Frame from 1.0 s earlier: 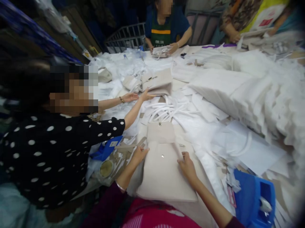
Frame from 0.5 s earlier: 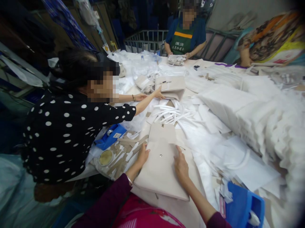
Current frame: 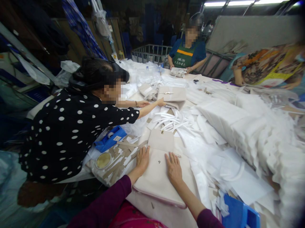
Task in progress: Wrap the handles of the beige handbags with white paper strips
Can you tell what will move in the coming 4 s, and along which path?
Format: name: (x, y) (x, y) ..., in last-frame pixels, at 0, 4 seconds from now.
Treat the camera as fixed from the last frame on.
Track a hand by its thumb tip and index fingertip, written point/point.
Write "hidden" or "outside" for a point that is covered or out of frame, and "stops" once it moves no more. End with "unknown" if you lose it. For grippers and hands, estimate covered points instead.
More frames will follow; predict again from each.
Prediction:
left hand: (146, 155)/(149, 148) (159, 167)/(162, 160)
right hand: (171, 164)/(166, 155) (138, 130)/(138, 128)

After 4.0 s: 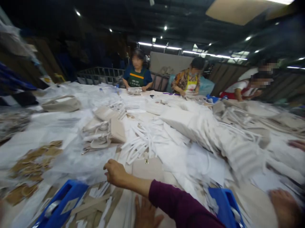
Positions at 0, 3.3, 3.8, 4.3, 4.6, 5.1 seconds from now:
thin white paper sheet: hidden (191, 175) (148, 210) (150, 213) stops
left hand: (149, 212)/(150, 198) (164, 223)/(161, 200) unknown
right hand: (106, 175)/(106, 171) (200, 175)/(199, 178) (165, 199)/(161, 199) (160, 196)/(159, 198) (156, 200)/(149, 190) (150, 215)/(146, 196)

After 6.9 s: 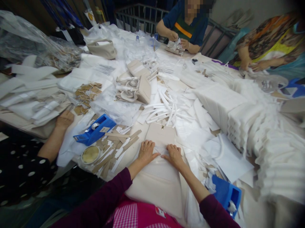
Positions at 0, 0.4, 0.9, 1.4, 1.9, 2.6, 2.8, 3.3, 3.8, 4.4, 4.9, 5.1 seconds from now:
left hand: (159, 154)/(155, 148) (159, 154)/(154, 148) (148, 143)/(146, 142) (148, 145)/(149, 143) (149, 144)/(149, 143) (159, 152)/(157, 147) (159, 151)/(156, 147) (159, 151)/(155, 147) (152, 145)/(151, 146) (160, 167)/(165, 154) stops
right hand: (163, 154)/(167, 151) (164, 155)/(166, 151) (164, 155)/(166, 150) (164, 156)/(165, 148) (164, 155)/(164, 148) (164, 157)/(162, 150) (164, 156)/(164, 150) (164, 156)/(165, 151) (164, 155)/(167, 150) (169, 150)/(168, 149) unknown

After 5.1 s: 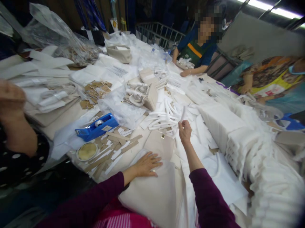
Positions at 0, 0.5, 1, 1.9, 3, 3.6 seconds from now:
beige handbag: (152, 181) (152, 181) (152, 181) (152, 181) (147, 195) (142, 198)
white foam strip: (183, 118) (154, 150) (158, 153) (157, 154) hidden hidden
left hand: (157, 177)/(163, 164) (158, 174)/(162, 161) (156, 163)/(158, 155) (156, 169)/(158, 160) (151, 178)/(154, 159) (148, 179)/(147, 153)
right hand: (179, 125)/(178, 125) (166, 160)/(162, 155) (161, 158)/(161, 157) (163, 154)/(162, 150) (155, 173)/(157, 175) (153, 179)/(159, 180)

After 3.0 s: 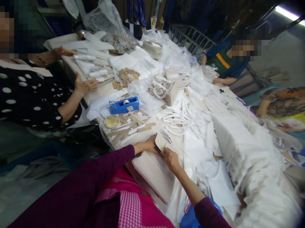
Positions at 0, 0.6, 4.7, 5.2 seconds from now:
beige handbag: (155, 163) (152, 164) (165, 164) (159, 160)
left hand: (158, 156)/(162, 144) (155, 156)/(158, 137) unknown
right hand: (163, 152)/(164, 155) (161, 155)/(165, 158) (162, 154)/(167, 148) (156, 151)/(164, 145)

